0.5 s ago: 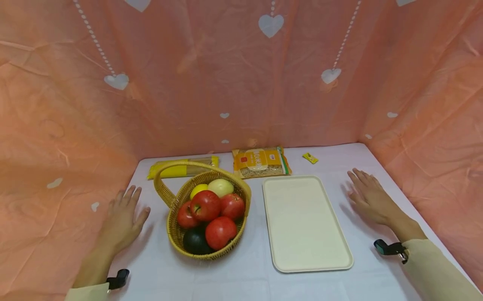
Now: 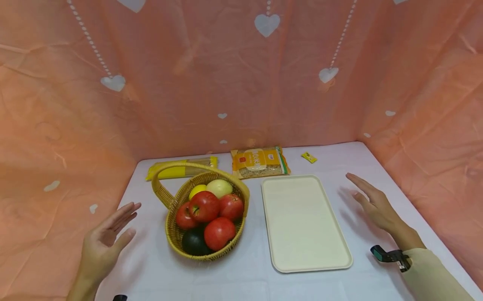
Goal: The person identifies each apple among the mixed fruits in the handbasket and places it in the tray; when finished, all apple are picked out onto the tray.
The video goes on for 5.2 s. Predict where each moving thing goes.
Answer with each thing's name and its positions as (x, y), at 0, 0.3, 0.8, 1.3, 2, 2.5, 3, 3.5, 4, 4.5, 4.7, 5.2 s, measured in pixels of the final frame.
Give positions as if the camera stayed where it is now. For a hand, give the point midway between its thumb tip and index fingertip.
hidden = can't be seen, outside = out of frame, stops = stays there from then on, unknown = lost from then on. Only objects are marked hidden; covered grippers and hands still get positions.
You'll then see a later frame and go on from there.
red apple: (204, 207) (204, 207) (204, 207) (204, 205) (202, 208) (199, 209) (231, 212) (269, 223) (301, 213) (310, 204) (313, 203) (315, 202)
left hand: (132, 217) (155, 213) (189, 203) (200, 206) (201, 207) (198, 206) (229, 212) (268, 220) (301, 209) (310, 200) (313, 198) (315, 198)
right hand: (347, 184) (339, 187) (330, 190) (323, 192) (320, 194) stops

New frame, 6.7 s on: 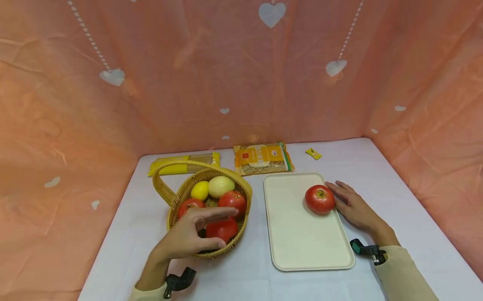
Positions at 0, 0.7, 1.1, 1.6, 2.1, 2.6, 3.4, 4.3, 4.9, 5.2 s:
red apple: (192, 210) (192, 210) (193, 213) (195, 212) (195, 211) (196, 207) (225, 216) (291, 218) (297, 201) (296, 200)
left hand: (229, 228) (189, 213) (192, 212) (199, 212) (200, 211) (198, 205) (221, 215) (289, 215) (295, 197) (294, 196)

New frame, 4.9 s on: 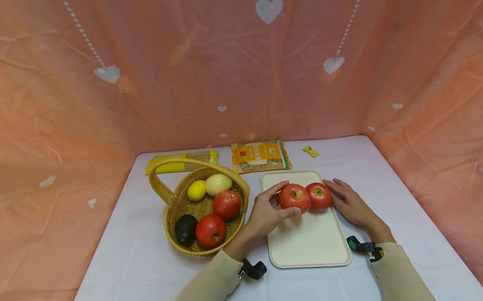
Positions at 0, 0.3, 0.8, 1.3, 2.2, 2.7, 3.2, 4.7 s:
left hand: (293, 195) (291, 194) (287, 194) (296, 200) (211, 221) (208, 220) (218, 221) (206, 239)

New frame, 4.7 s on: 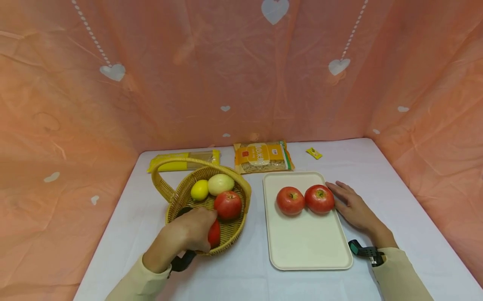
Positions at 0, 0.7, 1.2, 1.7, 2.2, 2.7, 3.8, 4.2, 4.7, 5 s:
red apple: (209, 233) (206, 215) (216, 218) (264, 238) (308, 239) (328, 233) (334, 235) stops
left hand: (207, 238) (206, 215) (215, 217) (262, 237) (306, 237) (326, 230) (332, 232) (330, 230) (316, 245) (282, 249)

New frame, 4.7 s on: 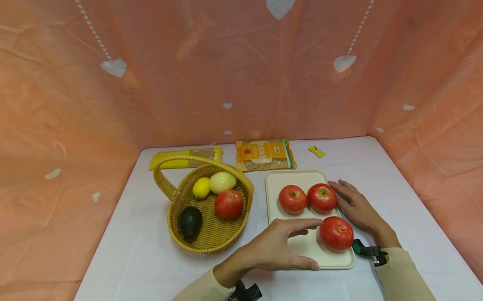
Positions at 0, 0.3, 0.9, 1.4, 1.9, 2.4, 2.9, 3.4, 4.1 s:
red apple: (229, 204) (229, 204) (229, 204) (229, 204) (229, 205) (230, 207) (223, 200) (219, 198) (255, 226)
left hand: (319, 245) (284, 249) (226, 202) (225, 194) (227, 201) (228, 205) (223, 197) (215, 196) (250, 223)

